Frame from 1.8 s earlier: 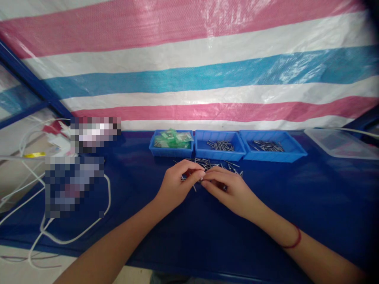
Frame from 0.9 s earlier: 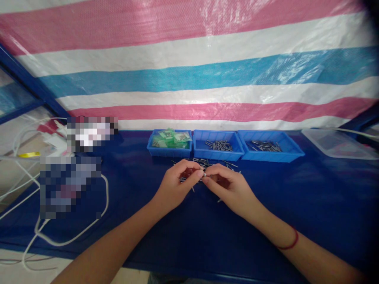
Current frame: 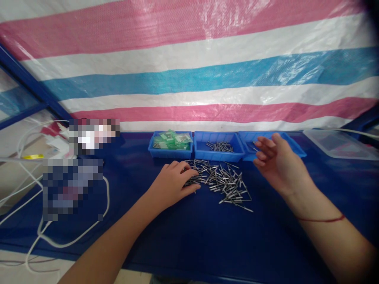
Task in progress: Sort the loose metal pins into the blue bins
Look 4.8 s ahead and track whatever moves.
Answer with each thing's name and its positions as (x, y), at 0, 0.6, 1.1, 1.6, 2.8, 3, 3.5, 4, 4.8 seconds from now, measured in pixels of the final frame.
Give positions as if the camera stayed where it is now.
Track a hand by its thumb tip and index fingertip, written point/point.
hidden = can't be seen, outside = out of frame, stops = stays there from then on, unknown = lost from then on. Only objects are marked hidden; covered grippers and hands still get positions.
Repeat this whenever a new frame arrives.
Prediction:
thin metal pin: hidden hidden (204, 176) (207, 172) (210, 172) (211, 173) (252, 150) hidden hidden
left hand: (199, 187)/(198, 176) (196, 186)/(195, 185) (203, 182)/(205, 181) (203, 176)/(202, 176) (202, 175)/(203, 172) (203, 177)/(205, 176) (196, 195)/(194, 181) (193, 184)/(191, 185) (206, 180)/(204, 180)
right hand: (270, 135)/(262, 141) (221, 162)/(220, 168) (208, 180)/(204, 177) (212, 175)/(211, 174) (212, 177)/(211, 174) (213, 178)/(212, 177) (265, 136)/(256, 143) (229, 156)/(227, 165) (204, 186)/(202, 190)

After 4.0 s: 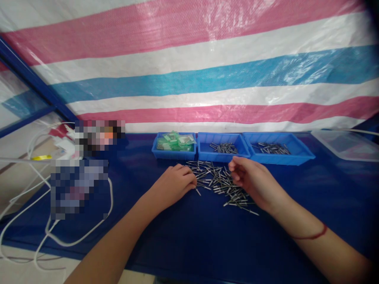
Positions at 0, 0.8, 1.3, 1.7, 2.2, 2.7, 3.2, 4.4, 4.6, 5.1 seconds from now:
thin metal pin: hidden (209, 181) (210, 179) (211, 183) (257, 145) hidden hidden hidden hidden hidden
left hand: (197, 186)/(195, 187) (211, 182)/(208, 181) (207, 177)/(206, 178) (207, 185)/(208, 188) (195, 193)/(193, 177) (192, 186)/(193, 185) (199, 186)/(199, 185) (215, 186)/(218, 189) (216, 186)/(218, 188) (210, 181)/(206, 178)
right hand: (234, 157)/(232, 167) (208, 187)/(207, 192) (211, 184)/(209, 186) (216, 186)/(217, 192) (263, 146)/(262, 153) (255, 149)/(254, 146) (213, 183)/(212, 187) (216, 181)/(217, 186) (216, 182)/(217, 185) (220, 182)/(212, 179)

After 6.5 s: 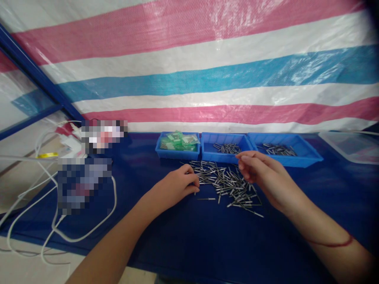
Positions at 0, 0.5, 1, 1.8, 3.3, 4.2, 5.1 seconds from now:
thin metal pin: hidden hidden hidden hidden (209, 178) (216, 179) (254, 140)
left hand: (199, 190)/(199, 189) (213, 179)/(212, 180) (213, 178)/(212, 177) (214, 181)/(214, 184) (204, 179)/(204, 181) (217, 185)/(217, 186) (212, 187)/(211, 173)
right hand: (242, 158)/(238, 159) (214, 189)/(207, 192) (213, 185)/(211, 189) (222, 181)/(223, 188) (219, 178)/(216, 170) (219, 180)/(218, 179) (253, 151)/(245, 153)

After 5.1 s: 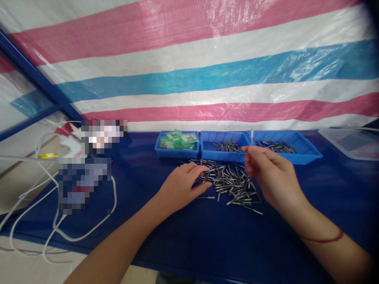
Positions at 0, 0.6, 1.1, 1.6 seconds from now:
left hand: (211, 185)/(210, 172) (205, 186)/(206, 186) (206, 183)/(207, 185) (207, 176)/(209, 172)
right hand: (251, 149)/(244, 151) (254, 147)/(249, 150) (230, 161)/(225, 168) (209, 186)/(203, 186)

